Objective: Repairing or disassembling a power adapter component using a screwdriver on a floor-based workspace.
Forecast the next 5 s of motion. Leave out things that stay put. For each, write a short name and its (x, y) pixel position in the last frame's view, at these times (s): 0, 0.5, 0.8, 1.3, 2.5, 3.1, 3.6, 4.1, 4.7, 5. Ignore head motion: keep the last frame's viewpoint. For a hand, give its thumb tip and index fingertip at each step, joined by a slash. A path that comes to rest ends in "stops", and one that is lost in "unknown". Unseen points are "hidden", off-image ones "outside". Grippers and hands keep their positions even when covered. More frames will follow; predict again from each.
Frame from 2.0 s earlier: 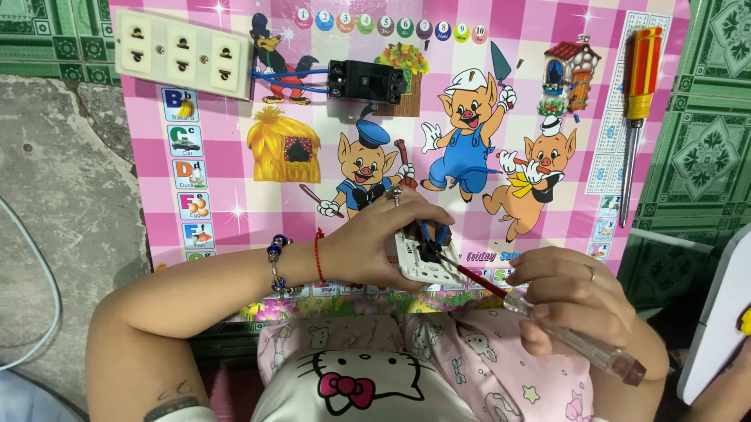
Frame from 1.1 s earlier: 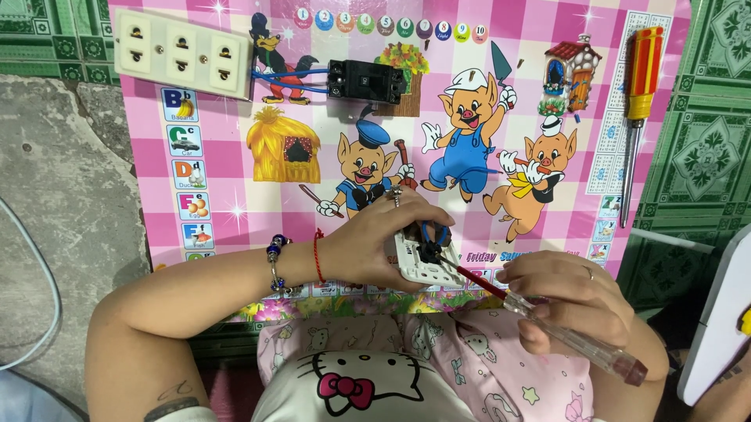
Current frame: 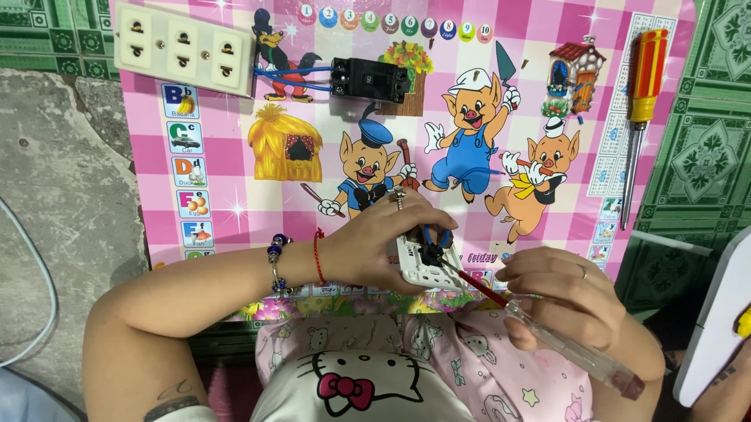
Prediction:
clear-handled tester screwdriver with red shaft: (541, 327) (538, 333) (554, 331) (542, 333) (527, 346) (546, 335) (538, 331) stops
right hand: (502, 317)/(530, 308) (499, 316)/(520, 304) (532, 344)/(548, 312) (504, 319)/(517, 308) (488, 320)/(509, 322) (512, 323)/(530, 318) (485, 323)/(497, 311) (487, 301)/(504, 300) (494, 290)/(500, 299) (491, 290)/(501, 298)

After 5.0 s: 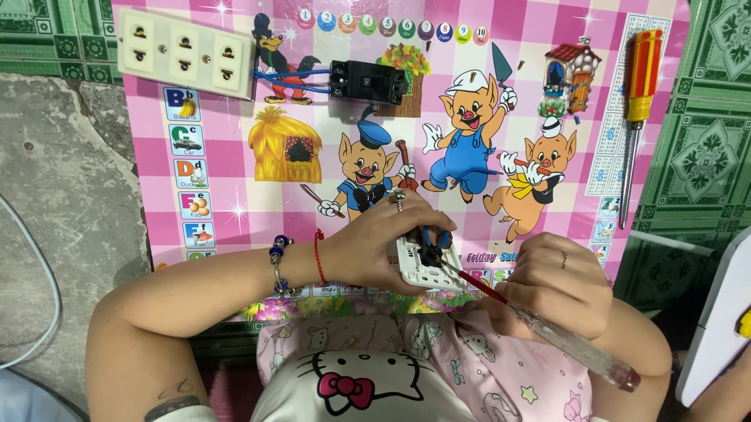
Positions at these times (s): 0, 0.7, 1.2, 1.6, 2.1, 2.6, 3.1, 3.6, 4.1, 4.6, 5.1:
clear-handled tester screwdriver with red shaft: (539, 325) (536, 326) (535, 325) (523, 321) (531, 326) (526, 327) (526, 329) (529, 332) stops
right hand: (490, 288)/(500, 297) (470, 311)/(487, 314) (477, 294)/(486, 290) (468, 268)/(480, 271) (471, 286)/(479, 291) (468, 286)/(477, 295) (468, 289)/(478, 296) (470, 289)/(476, 299) (470, 287)/(476, 294) (474, 302)/(483, 297) (474, 303)/(480, 297)

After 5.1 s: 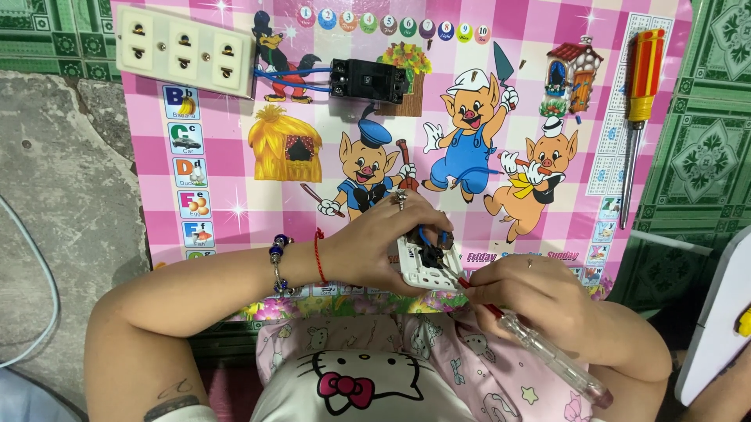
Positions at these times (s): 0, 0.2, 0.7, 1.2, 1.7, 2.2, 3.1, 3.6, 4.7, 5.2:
clear-handled tester screwdriver with red shaft: (526, 335) (525, 335) (515, 331) (533, 328) (535, 328) (524, 339) (561, 326) (535, 296) (532, 339) (519, 332)
right hand: (475, 303)/(481, 297) (473, 305)/(481, 298) (462, 308)/(464, 287) (472, 293)/(484, 295) (473, 295)/(480, 294) (472, 303)/(479, 302) (518, 322)/(495, 270) (506, 299)/(514, 281) (482, 311)/(489, 303) (473, 306)/(481, 300)

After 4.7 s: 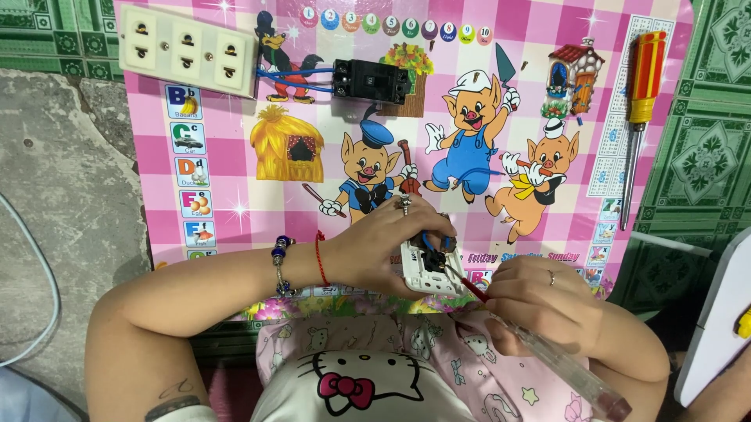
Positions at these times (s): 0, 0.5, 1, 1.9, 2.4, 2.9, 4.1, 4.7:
clear-handled tester screwdriver with red shaft: (534, 340) (521, 333) (527, 350) (528, 350) (528, 346) (527, 346) (524, 349) (521, 353)

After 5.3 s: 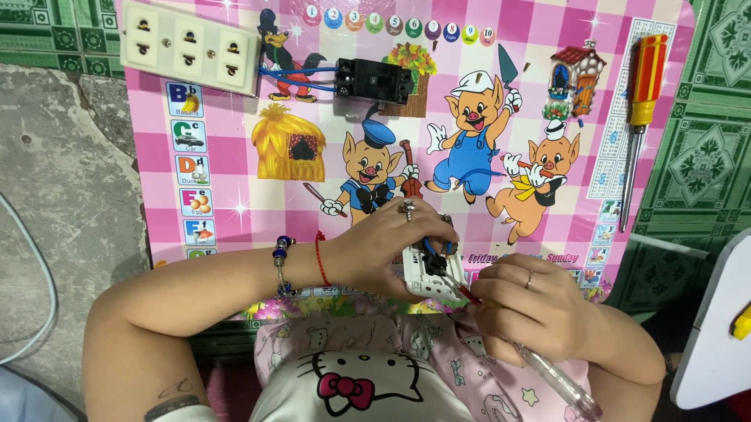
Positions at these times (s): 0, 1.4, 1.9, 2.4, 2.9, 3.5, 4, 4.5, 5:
clear-handled tester screwdriver with red shaft: (519, 348) (514, 329) (532, 328) (508, 301) (506, 308) (501, 305) (489, 302) stops
right hand: (475, 315)/(482, 316) (473, 308)/(488, 301) (480, 331)/(487, 303) (483, 302)/(487, 288) (472, 295)/(480, 287) (473, 294)/(473, 290) (461, 292)/(463, 289) stops

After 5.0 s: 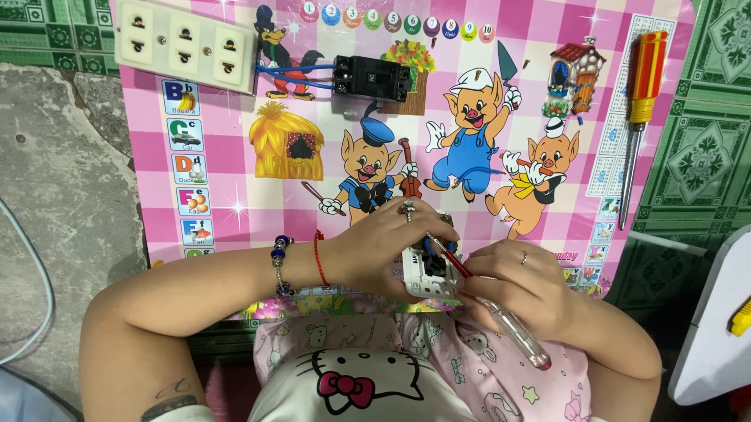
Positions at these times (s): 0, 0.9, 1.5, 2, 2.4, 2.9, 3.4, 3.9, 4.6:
clear-handled tester screwdriver with red shaft: (487, 301) (478, 301) (477, 302) (496, 306) (522, 310) (534, 329) (526, 334) (538, 339) (490, 309)
right hand: (460, 293)/(460, 288) (457, 297)/(452, 286) (449, 293)/(443, 280) (465, 310)/(451, 282) (488, 301)/(502, 290) (499, 311)/(505, 313) (488, 311)/(505, 319) (502, 321)/(513, 324) (453, 273)/(443, 271)

